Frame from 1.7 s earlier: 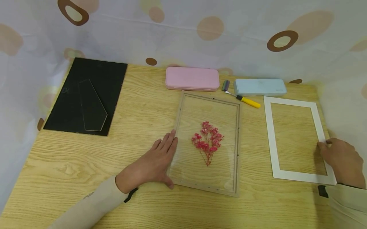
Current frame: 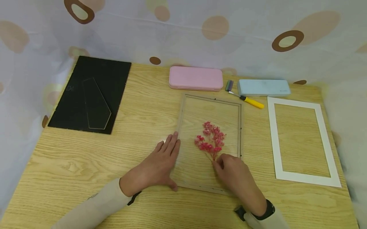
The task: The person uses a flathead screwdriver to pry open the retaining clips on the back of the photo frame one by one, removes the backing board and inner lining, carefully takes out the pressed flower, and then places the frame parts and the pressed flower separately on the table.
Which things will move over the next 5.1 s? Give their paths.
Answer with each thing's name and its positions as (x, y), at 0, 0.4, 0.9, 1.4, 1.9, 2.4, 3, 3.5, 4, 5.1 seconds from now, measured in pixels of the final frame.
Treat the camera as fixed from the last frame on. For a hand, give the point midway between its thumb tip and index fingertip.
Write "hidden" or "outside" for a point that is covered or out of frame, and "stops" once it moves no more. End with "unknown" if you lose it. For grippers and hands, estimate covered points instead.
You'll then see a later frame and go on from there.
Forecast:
pink pressed flower sprig with long stem: (213, 139) (212, 138) (212, 132) (227, 121) (257, 111) (270, 113) (264, 121) (264, 123) stops
right hand: (219, 163) (222, 162) (223, 159) (234, 153) (254, 143) (267, 137) (264, 143) (264, 144) (264, 143) (245, 148)

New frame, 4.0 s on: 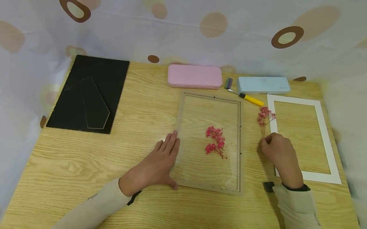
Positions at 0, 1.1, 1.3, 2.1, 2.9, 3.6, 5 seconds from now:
short pink pressed flower sprig: (212, 148) (212, 148) (212, 148) (212, 149) (216, 147) (242, 128) (261, 119)
tiny pink pressed flower sprig: hidden hidden hidden hidden hidden (228, 128) (243, 118)
right hand: (264, 141) (245, 146) (232, 155) (230, 156) (233, 155) (251, 142) (267, 136)

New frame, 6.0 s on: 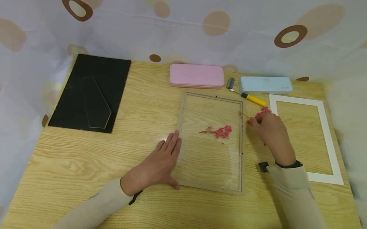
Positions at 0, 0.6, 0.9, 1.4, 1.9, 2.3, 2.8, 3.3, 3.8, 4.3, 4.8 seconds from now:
tiny pink pressed flower sprig: (248, 121) (248, 121) (244, 117) (238, 112) (240, 111) (246, 103) (255, 102) (268, 109) (267, 113) stops
right hand: (254, 125) (249, 117) (245, 118) (243, 113) (248, 110) (248, 107) (255, 108) (268, 114) (269, 122) (266, 125) (266, 126)

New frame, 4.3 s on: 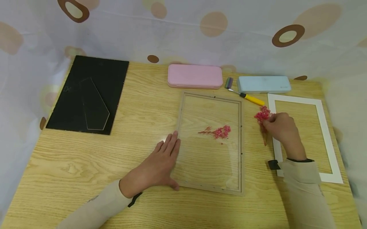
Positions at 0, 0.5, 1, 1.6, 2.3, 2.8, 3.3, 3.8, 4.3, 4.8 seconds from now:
bushy pink pressed flower sprig: (218, 132) (218, 132) (218, 132) (221, 130) (214, 124) (214, 124) (211, 125) (222, 118) (249, 110) (266, 113)
right hand: (265, 124) (265, 125) (250, 131) (207, 138) (215, 143) (219, 144) (223, 142) (232, 137) (253, 131) (270, 129)

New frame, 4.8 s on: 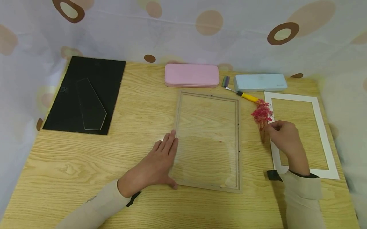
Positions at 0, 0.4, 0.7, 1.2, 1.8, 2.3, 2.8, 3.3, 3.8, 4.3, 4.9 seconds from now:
right hand: (267, 127) (264, 129) (263, 129) (263, 130) (254, 133) (240, 141) (241, 142) (240, 141) stops

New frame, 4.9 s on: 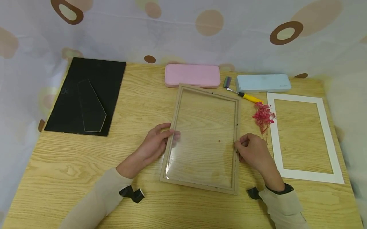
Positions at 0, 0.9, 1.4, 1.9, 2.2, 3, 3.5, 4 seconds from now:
light wooden photo frame: (204, 138) (204, 139) (205, 140) (209, 141) (210, 141) (216, 143) (219, 143) (221, 143)
left hand: (177, 127) (182, 129) (182, 131) (188, 136) (190, 139) (183, 139) (178, 139) (177, 139)
right hand: (239, 142) (239, 142) (240, 142) (244, 141) (245, 141) (250, 143) (253, 144) (255, 144)

